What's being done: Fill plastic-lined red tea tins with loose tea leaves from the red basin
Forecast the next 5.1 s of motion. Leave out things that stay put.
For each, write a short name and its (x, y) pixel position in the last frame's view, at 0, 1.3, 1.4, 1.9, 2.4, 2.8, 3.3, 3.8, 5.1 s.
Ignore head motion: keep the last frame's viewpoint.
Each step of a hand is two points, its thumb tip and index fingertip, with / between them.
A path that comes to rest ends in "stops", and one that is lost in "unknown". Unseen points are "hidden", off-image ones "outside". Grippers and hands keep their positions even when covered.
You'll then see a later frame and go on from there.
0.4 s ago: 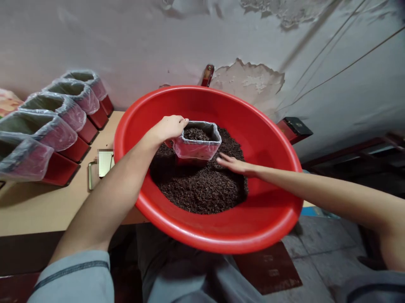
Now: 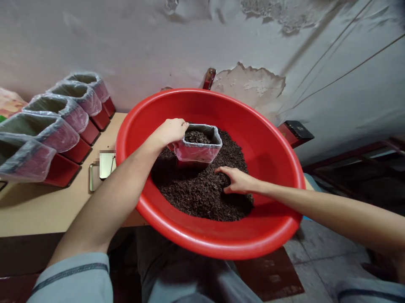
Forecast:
left hand: (187, 124)/(187, 131) (191, 153)/(199, 137) (191, 152)/(196, 143) (189, 153)/(193, 148) (188, 155)/(190, 130) (188, 159)/(189, 135) (188, 160)/(189, 135) (190, 161)/(190, 136) (191, 163)/(188, 137)
right hand: (224, 191)/(213, 174) (205, 154)/(201, 141) (205, 155)/(199, 142) (204, 154)/(202, 149) (203, 159)/(201, 128) (203, 162)/(200, 130) (203, 162)/(200, 130) stops

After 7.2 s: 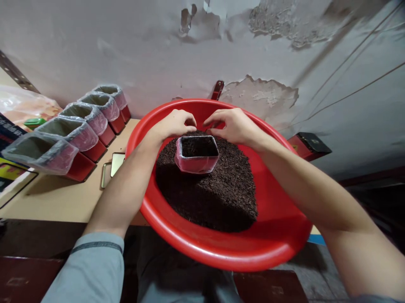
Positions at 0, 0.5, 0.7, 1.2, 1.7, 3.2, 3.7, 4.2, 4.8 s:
plastic-lined red tea tin: (197, 157) (197, 157) (197, 157) (197, 157) (197, 157) (205, 158) (212, 160) (212, 160) (202, 159)
left hand: (194, 131)/(197, 129) (209, 147)/(215, 145) (201, 145)/(211, 147) (192, 124)/(199, 123) (181, 122)/(188, 120) (212, 163)/(206, 132) (197, 125)/(189, 118) (203, 173)/(196, 132) (192, 138)/(185, 140)

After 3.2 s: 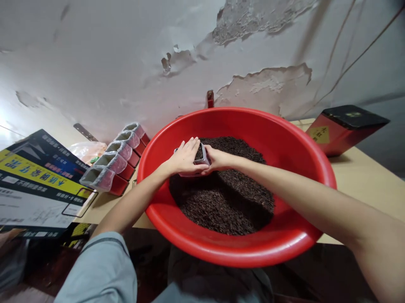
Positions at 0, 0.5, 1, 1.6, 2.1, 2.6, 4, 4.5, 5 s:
plastic-lined red tea tin: (197, 163) (193, 164) (193, 164) (190, 165) (191, 170) (190, 171) (198, 165) (202, 175) (207, 170)
left hand: (207, 167)/(199, 140) (183, 138)/(182, 133) (198, 177)/(191, 143) (183, 149)/(180, 151) (158, 156)/(158, 145) (184, 154)/(186, 152) (205, 167)/(195, 142) (190, 157)/(190, 152) (203, 177)/(204, 147)
right hand: (203, 174)/(198, 148) (213, 146)/(202, 140) (197, 170)/(190, 151) (202, 150)/(202, 141) (209, 141)/(205, 123) unknown

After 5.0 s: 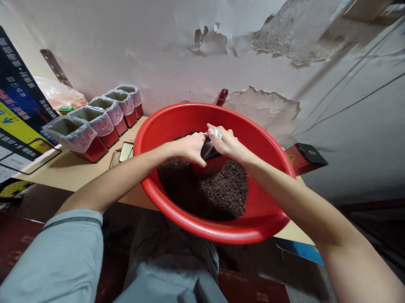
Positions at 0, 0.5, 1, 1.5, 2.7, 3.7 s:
left hand: (205, 164)/(211, 138) (195, 149)/(214, 139) (126, 148)/(123, 139) (127, 153)/(131, 154) (211, 164)/(224, 139) (216, 163)/(228, 144)
right hand: (206, 130)/(203, 129) (208, 158)/(197, 141) (212, 150)/(203, 139) (209, 160)/(206, 149) (221, 158)/(219, 148) (215, 151)/(226, 139)

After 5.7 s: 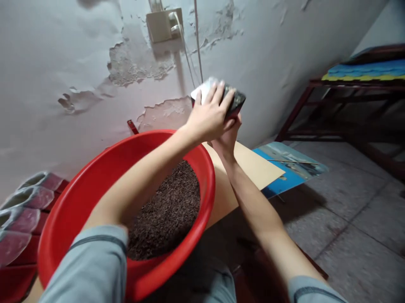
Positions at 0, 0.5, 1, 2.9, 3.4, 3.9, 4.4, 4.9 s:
plastic-lined red tea tin: (221, 115) (216, 142) (213, 136) hidden hidden (201, 144) stops
plastic-lined red tea tin: (16, 252) (16, 252) (16, 252) (16, 252) outside (109, 165) (138, 189) (141, 190)
black tin lid: (219, 96) (213, 133) (210, 128) hidden hidden (202, 135) stops
left hand: (234, 123)/(234, 92) (223, 142)/(223, 134) (211, 136)/(216, 131) outside outside (35, 195)/(46, 189) (110, 174)/(114, 191) (117, 179)/(120, 184)

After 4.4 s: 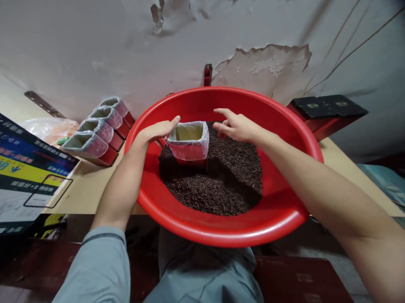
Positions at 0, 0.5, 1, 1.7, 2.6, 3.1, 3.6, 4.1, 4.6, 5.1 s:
left hand: (181, 117)/(177, 137) (183, 125)/(181, 132) (184, 126)/(182, 133) (183, 119)/(188, 132) (183, 122)/(185, 132) (184, 123)/(186, 132) (184, 122)/(186, 131) (170, 115)/(174, 125) (175, 117)/(178, 125) (183, 118)/(183, 129)

